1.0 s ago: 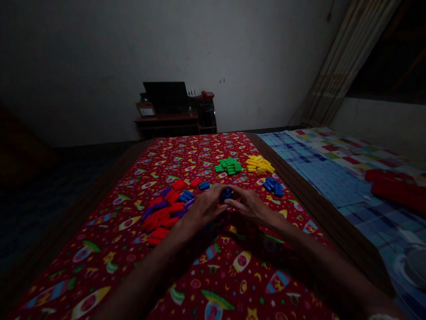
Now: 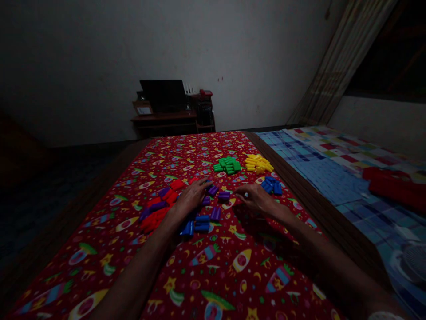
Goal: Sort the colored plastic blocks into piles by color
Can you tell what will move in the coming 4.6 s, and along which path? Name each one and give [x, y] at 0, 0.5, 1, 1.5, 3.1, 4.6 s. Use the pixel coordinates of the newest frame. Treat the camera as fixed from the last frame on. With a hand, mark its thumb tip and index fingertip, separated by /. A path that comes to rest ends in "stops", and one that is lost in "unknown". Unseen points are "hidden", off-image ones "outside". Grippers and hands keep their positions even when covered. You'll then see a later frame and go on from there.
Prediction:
blue plastic block: [214, 188] [225, 191] [269, 177] hidden hidden hidden
blue plastic block: [202, 223] [202, 223] [202, 223] [202, 223] [195, 215] hidden
left hand: [205, 191]/[212, 184] [226, 196]/[223, 185] [211, 196]/[214, 189] [205, 196]/[209, 190] [200, 220]/[199, 206] [187, 227]/[194, 218]
right hand: [239, 195]/[234, 198] [230, 199]/[223, 185] [272, 178]/[267, 174] [268, 167]/[265, 167] [226, 203]/[220, 201] [256, 177]/[252, 179]

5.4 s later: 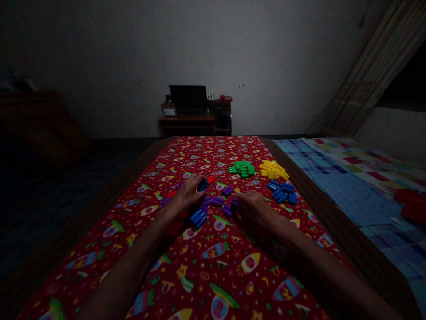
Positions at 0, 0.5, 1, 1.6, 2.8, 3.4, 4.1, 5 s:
blue plastic block: [199, 217] [201, 220] [216, 211] [273, 170] hidden hidden hidden hidden
blue plastic block: [202, 185] [249, 189] hidden hidden hidden hidden hidden hidden
left hand: [204, 193]/[207, 184] [211, 210]/[214, 199] [212, 215]/[219, 201] [225, 200]/[229, 191] [194, 182]/[196, 179] [192, 181]/[194, 178] [167, 185]/[170, 186] [167, 188]/[172, 188]
right hand: [241, 204]/[235, 201] [252, 196]/[242, 188] [260, 192]/[256, 191] [273, 175]/[270, 170] [279, 179]/[276, 184] [278, 180]/[283, 190] [232, 215]/[225, 209] [239, 191]/[236, 191]

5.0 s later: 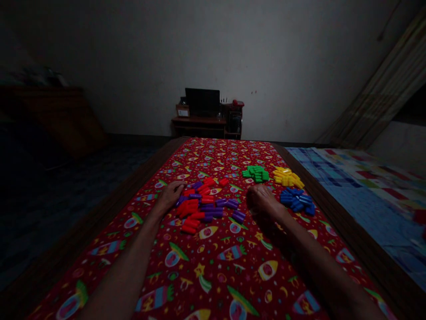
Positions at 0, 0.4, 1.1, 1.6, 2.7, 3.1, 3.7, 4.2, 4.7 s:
purple plastic block: [217, 212] [217, 212] [217, 212] [217, 212] [217, 212] [233, 203] [247, 187] hidden hidden
red plastic block: [198, 216] [198, 216] [198, 216] [198, 216] [198, 216] [222, 206] [216, 217] [216, 217] [224, 208]
left hand: [183, 186]/[187, 186] [183, 186]/[187, 187] [183, 187]/[186, 187] [183, 187]/[186, 187] [183, 187]/[187, 187] [183, 187]/[187, 187] [183, 187]/[187, 187] [183, 186]/[187, 185] [224, 214]/[230, 207]
right hand: [253, 195]/[249, 195] [227, 221]/[220, 205] [252, 191]/[248, 186] [249, 210]/[239, 203] [232, 202]/[224, 194] [239, 204]/[228, 199] [247, 193]/[239, 185] [235, 198]/[232, 198] [230, 210]/[229, 210]

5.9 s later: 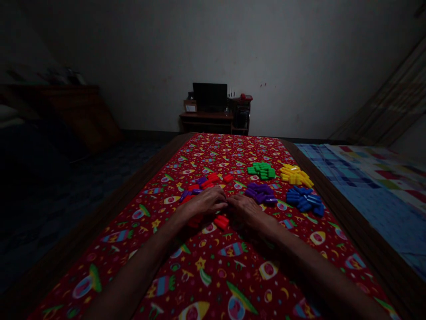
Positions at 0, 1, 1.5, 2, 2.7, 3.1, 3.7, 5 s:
purple plastic block: [194, 193] hidden hidden [203, 196] hidden hidden hidden hidden
left hand: [227, 204]/[226, 207] [216, 196]/[219, 197] unknown
right hand: [231, 210]/[224, 205] [238, 197]/[235, 198] [274, 191]/[276, 196] [252, 194]/[252, 198] [251, 202]/[250, 201] [254, 194]/[253, 194] [253, 185]/[253, 186] [263, 182]/[259, 180]

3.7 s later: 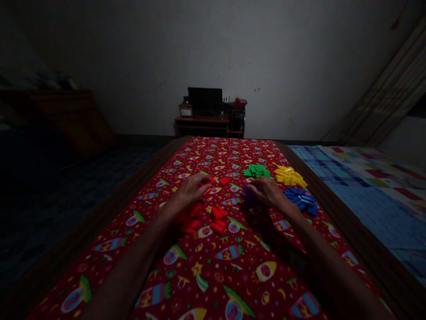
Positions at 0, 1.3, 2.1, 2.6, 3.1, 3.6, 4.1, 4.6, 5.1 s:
red plastic block: [224, 181] [224, 181] [224, 181] [217, 192] [209, 205] stops
red plastic block: [218, 213] [218, 213] [218, 213] [218, 213] [217, 216] [216, 224] [248, 229] [285, 236] [285, 236]
red plastic block: [205, 189] [205, 189] [205, 189] [208, 192] [204, 215] [207, 218] [210, 221] [212, 223] [227, 231]
red plastic block: [196, 209] [196, 209] [196, 209] [196, 209] [194, 224] [192, 226] [193, 223] [194, 220] [196, 216]
red plastic block: [190, 226] [190, 226] [190, 226] [190, 226] [180, 238] [180, 238] [179, 241] [177, 243] [175, 246]
left hand: [210, 185]/[210, 184] [215, 180]/[217, 178] [194, 177]/[197, 176] [212, 179]/[215, 179] [203, 205]/[209, 199] [199, 215]/[200, 211] [200, 221]/[196, 216] [202, 226]/[205, 221] [226, 232]/[227, 221]
right hand: [248, 187]/[249, 188] [259, 184]/[254, 182] [252, 183]/[249, 187] [212, 182]/[214, 179] [210, 226]/[209, 205] [221, 230]/[220, 220] [273, 224]/[271, 213] [227, 248]/[216, 233] [263, 231]/[259, 222]

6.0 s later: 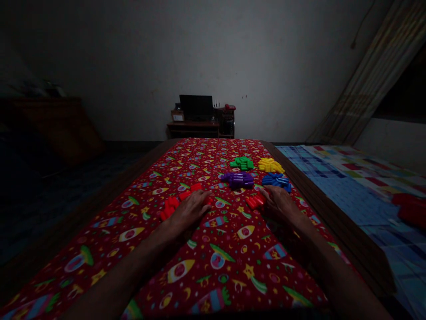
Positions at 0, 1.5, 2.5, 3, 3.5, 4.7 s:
red plastic block: [185, 196] [185, 196] [185, 196] [205, 196] [228, 196] hidden
left hand: [211, 205]/[214, 198] [231, 212]/[234, 199] [240, 207]/[247, 205] [196, 194]/[200, 188] [228, 200]/[228, 188] [183, 201]/[184, 195]
right hand: [261, 191]/[261, 198] [267, 189]/[266, 192] [260, 195]/[269, 206] [260, 193]/[269, 205] [252, 198]/[249, 200] [251, 220]/[260, 226]

